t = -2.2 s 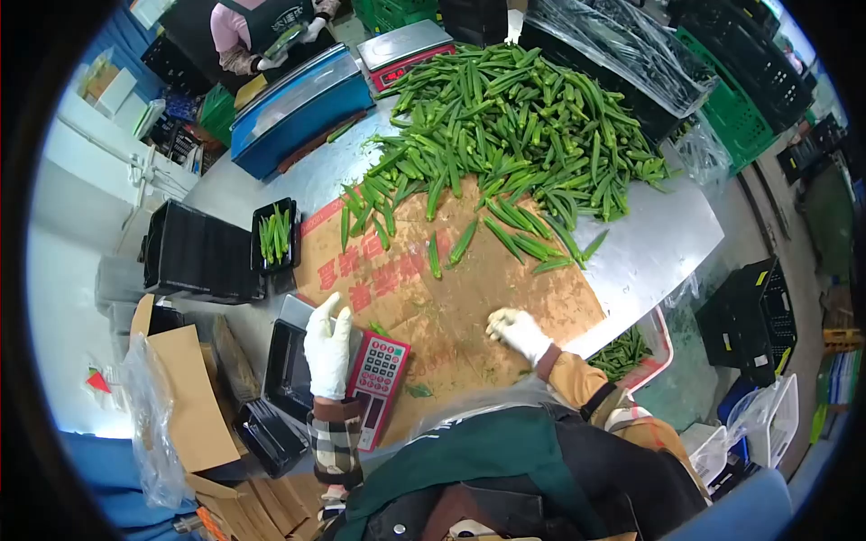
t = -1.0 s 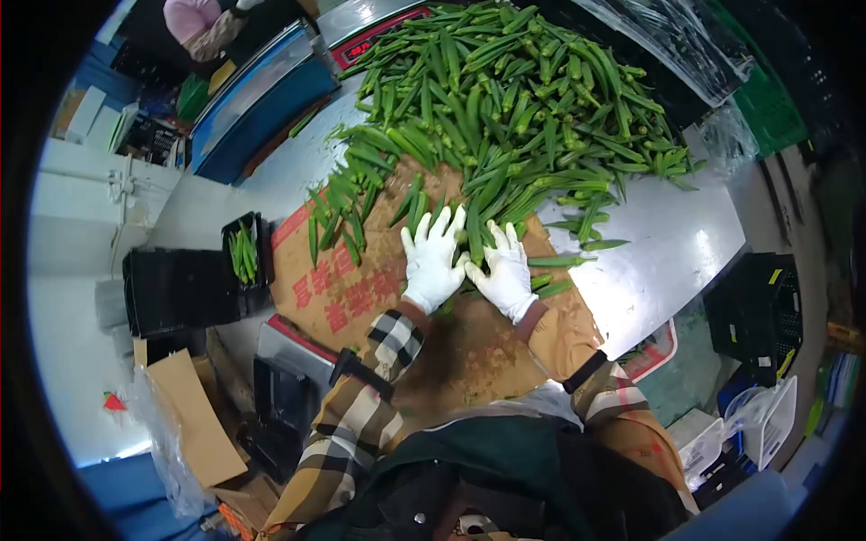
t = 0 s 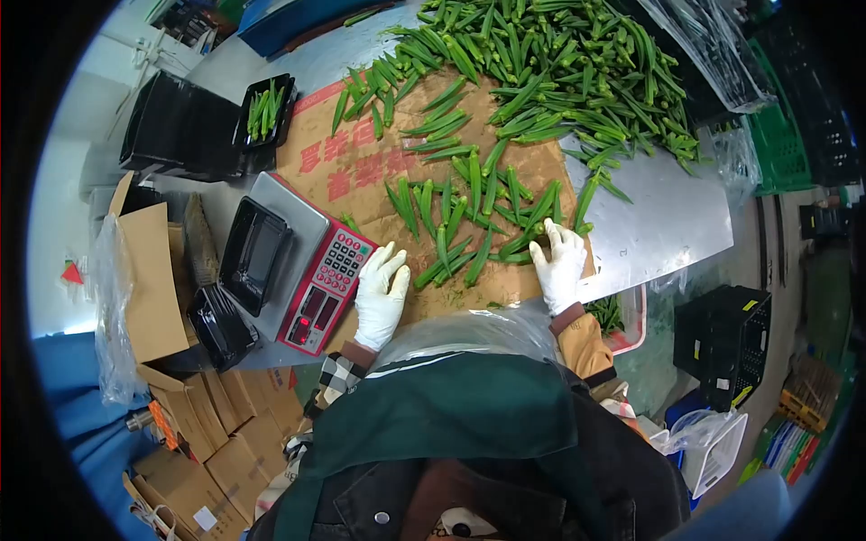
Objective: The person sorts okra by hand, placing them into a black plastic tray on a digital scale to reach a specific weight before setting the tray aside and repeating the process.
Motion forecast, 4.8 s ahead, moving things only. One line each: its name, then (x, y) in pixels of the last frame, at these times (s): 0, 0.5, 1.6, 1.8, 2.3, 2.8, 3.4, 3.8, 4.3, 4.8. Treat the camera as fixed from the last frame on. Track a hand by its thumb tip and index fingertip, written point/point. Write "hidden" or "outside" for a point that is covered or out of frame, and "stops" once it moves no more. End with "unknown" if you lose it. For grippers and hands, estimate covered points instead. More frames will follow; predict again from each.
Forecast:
bunch of okra: (444, 264) (444, 264) (439, 256) (463, 276) (449, 204) (452, 158) (445, 196) (438, 225) (447, 259) (250, 254)
bunch of okra: hidden hidden (550, 243) (557, 220) (559, 182) (509, 175) (606, 226) (608, 239) (484, 268) hidden
left hand: (406, 272)/(402, 255) (410, 272)/(410, 261) (433, 269)/(434, 249) (456, 283)/(462, 272) (453, 216)/(445, 206) (464, 169)/(448, 157) (453, 195)/(458, 186) (437, 230)/(456, 213) (416, 237)/(451, 234) (228, 241)/(247, 228)
right hand: (534, 248)/(547, 224) (595, 299)/(600, 287) (540, 258)/(546, 245) (546, 229)/(564, 218) (541, 194)/(556, 190) (509, 192)/(524, 175) (592, 236)/(609, 224) (593, 251)/(605, 242) (470, 267)/(467, 248) (249, 247)/(250, 233)

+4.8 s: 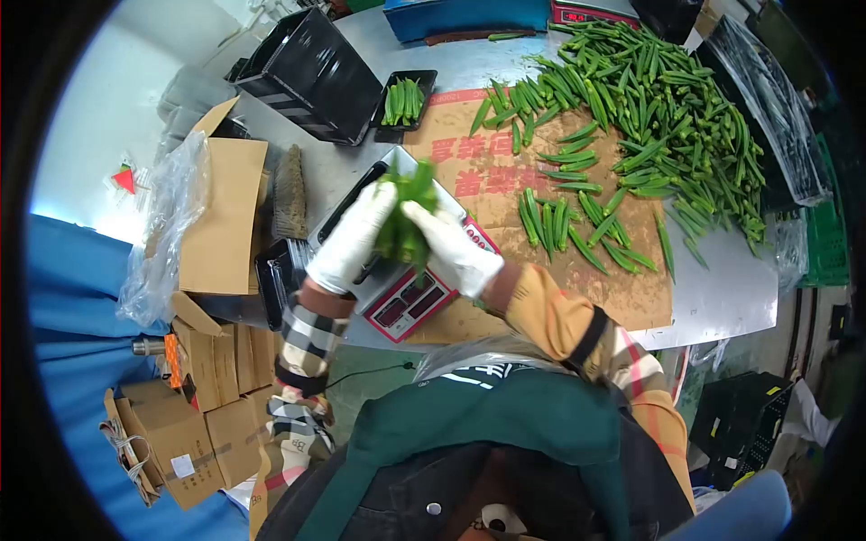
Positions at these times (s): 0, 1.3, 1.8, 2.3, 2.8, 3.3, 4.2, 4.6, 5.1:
black plastic tray: (355, 206) (375, 213) (456, 159) (466, 90) (475, 102) (496, 102) (468, 53) stops
black plastic tray: (280, 281) (280, 281) (280, 281) (280, 281) (280, 281) (280, 281) (299, 280) (298, 279) (372, 228)
bunch of okra: (405, 214) (377, 215) (457, 165) (466, 92) (471, 105) (495, 105) (466, 52) stops
left hand: (391, 191)/(404, 187) (349, 251)/(351, 254) (409, 181)/(414, 181) (442, 105)/(444, 107) (447, 109)/(447, 113) (466, 101)/(466, 104) (277, 258)/(269, 262) (288, 282)/(290, 281) (382, 267)/(378, 257)
right hand: (404, 206)/(397, 196) (569, 286)/(563, 286) (566, 287)/(562, 288) (591, 203)/(594, 201) (575, 161)/(579, 157) (560, 137)/(563, 124) (545, 252)/(546, 244) (544, 284)/(547, 273) (559, 299)/(562, 289)

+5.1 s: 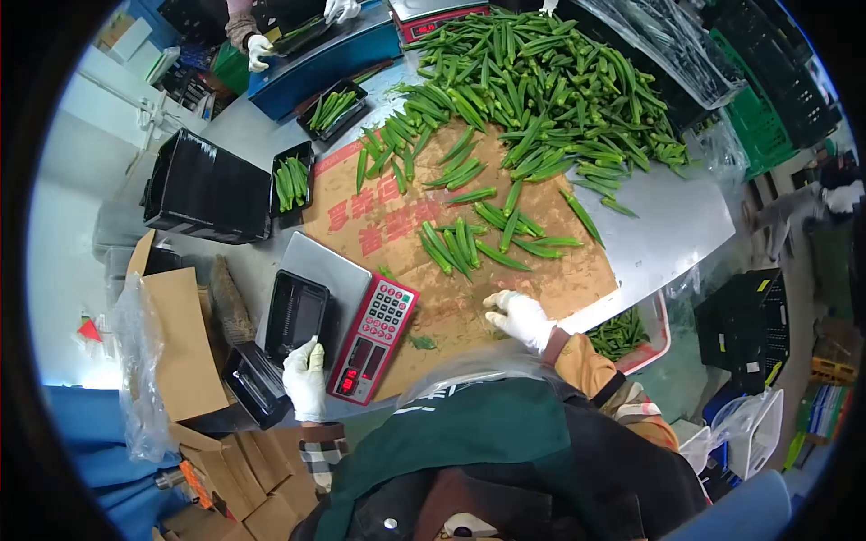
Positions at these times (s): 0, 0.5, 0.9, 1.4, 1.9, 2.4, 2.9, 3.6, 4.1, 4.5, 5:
bunch of okra: hidden (432, 243) (395, 229) (407, 222) (421, 214) (455, 234) (399, 222) (424, 237) (459, 239) (435, 241) (441, 236)
bunch of okra: hidden hidden hidden hidden hidden hidden (533, 233) (569, 254) (536, 244) (509, 248) (528, 203)
left hand: (318, 349)/(313, 341) (435, 252)/(417, 242) (404, 233)/(400, 239) (386, 274)/(379, 264) (427, 218)/(423, 217) (470, 235)/(471, 231) (422, 219)/(414, 222) (437, 237)/(433, 237) (470, 248)/(455, 242) (448, 249)/(439, 244) (453, 246)/(431, 231)
right hand: (488, 316)/(488, 304) (499, 230)/(516, 235) (515, 231)/(518, 236) (524, 259)/(520, 257) (518, 259)/(514, 256) (474, 264)/(473, 265) (538, 243)/(540, 226) (560, 265)/(566, 261) (538, 254)/(549, 239) (517, 260)/(521, 242) (523, 216)/(527, 205)

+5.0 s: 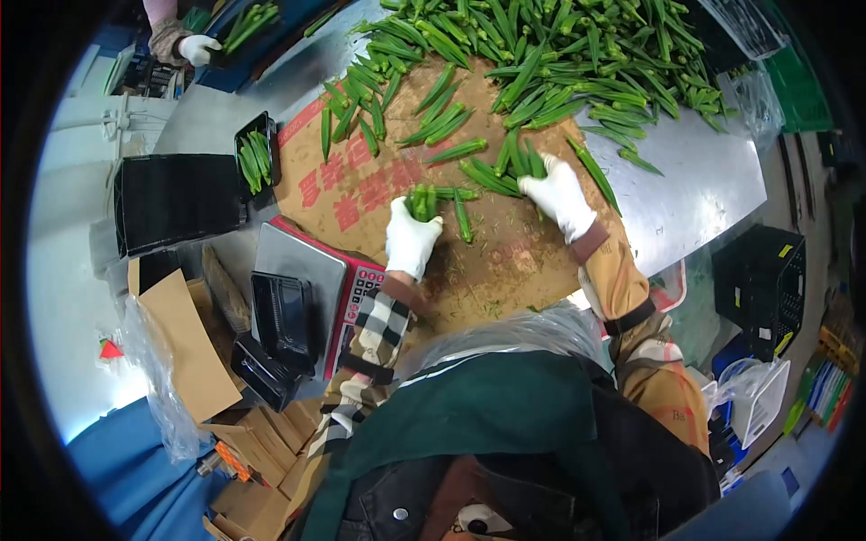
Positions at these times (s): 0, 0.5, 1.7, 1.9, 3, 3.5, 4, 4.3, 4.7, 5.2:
bunch of okra: (422, 204) (454, 194) (434, 264) (431, 282) (380, 330) (375, 333) (244, 370) stops
bunch of okra: (526, 161) (520, 137) (605, 170) (541, 225) (453, 303) (403, 316) hidden hidden hidden hidden
okra pod: hidden hidden hidden hidden hidden hidden hidden hidden (275, 324) (243, 333)
left hand: (437, 216)/(411, 199) (440, 201)/(440, 179) (447, 260)/(457, 245) (445, 275)/(455, 253) (385, 326)/(402, 272) (372, 316)/(372, 279) (225, 333)/(240, 310) (226, 374)/(232, 357) (255, 354)/(243, 347) (256, 354)/(249, 349)
right hand: (520, 181)/(526, 161) (521, 161)/(532, 132) (604, 191)/(623, 167) (531, 245)/(528, 226) (438, 306)/(427, 278) (382, 304)/(378, 283) (275, 333)/(281, 325) (496, 272)/(489, 269) (497, 269)/(497, 266) (460, 289)/(460, 278)

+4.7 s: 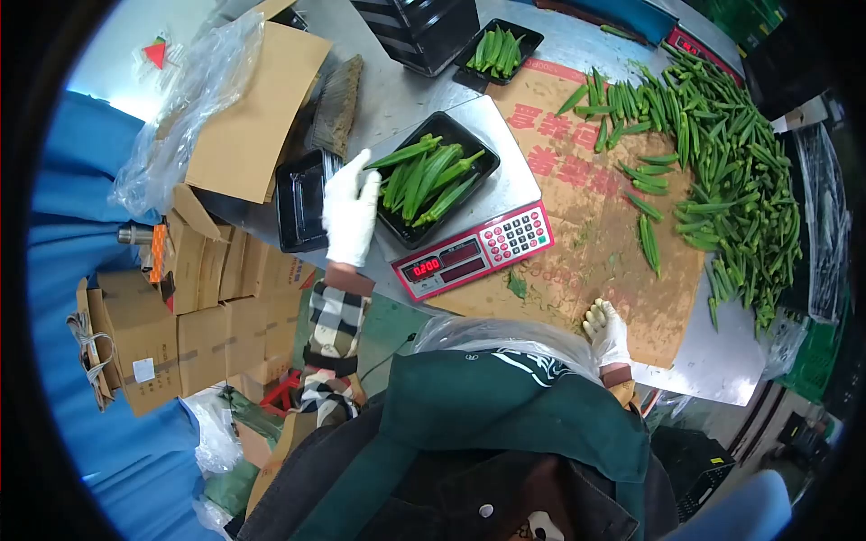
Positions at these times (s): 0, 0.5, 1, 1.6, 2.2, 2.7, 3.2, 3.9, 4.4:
black plastic tray: (432, 179) (432, 179) (432, 179) (432, 179) (432, 179) (432, 179) (427, 172) (448, 175) (495, 112)
bunch of okra: (426, 179) (426, 179) (426, 179) (426, 179) (426, 179) (426, 179) (413, 176) (439, 174) (490, 108)
okra pod: (433, 173) (439, 146) (601, 292) (579, 285) (481, 303) (481, 303) (481, 303) (468, 207) hidden
okra pod: hidden hidden hidden (475, 162) (292, 198) (306, 203) (374, 190) (389, 190) (418, 108)
left hand: (376, 176)/(367, 158) (428, 178)/(418, 165) (456, 185)/(446, 160) (482, 184)/(469, 160) (313, 197)/(315, 191) (327, 202)/(331, 201) (390, 197)/(375, 195) (412, 199)/(379, 187) (444, 119)/(437, 120)
right hand: (605, 302)/(596, 299) (594, 293)/(586, 286) (601, 267)/(586, 262) (575, 265)/(560, 257) (498, 266)/(495, 251) (518, 322)/(518, 307) (500, 315)/(503, 300) (479, 238)/(476, 226) (555, 281)/(548, 276)

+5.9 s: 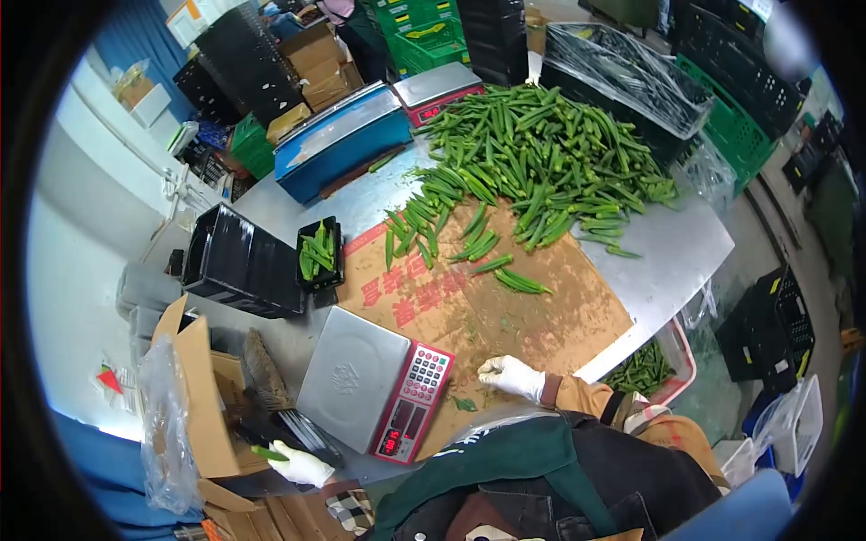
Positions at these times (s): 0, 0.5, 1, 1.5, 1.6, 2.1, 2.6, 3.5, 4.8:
black plastic tray: (295, 433) (335, 375) (333, 382) stops
okra pod: (269, 453) (329, 371) (524, 248) (474, 240) (473, 212) hidden hidden hidden hidden
left hand: (274, 443)/(270, 447) (346, 371)/(340, 360) (532, 254)/(531, 240) (489, 246)/(486, 238) (487, 218)/(482, 208) (503, 162)/(492, 147) (493, 216)/(490, 199) (510, 356)/(510, 319) (464, 359)/(466, 344)
right hand: (477, 378)/(477, 376) (515, 340)/(514, 338) (525, 203)/(525, 202) (555, 227)/(556, 220) (601, 203)/(602, 201) (583, 187)/(584, 185) (529, 212)/(532, 211) (552, 302)/(548, 292) (466, 300)/(460, 282)

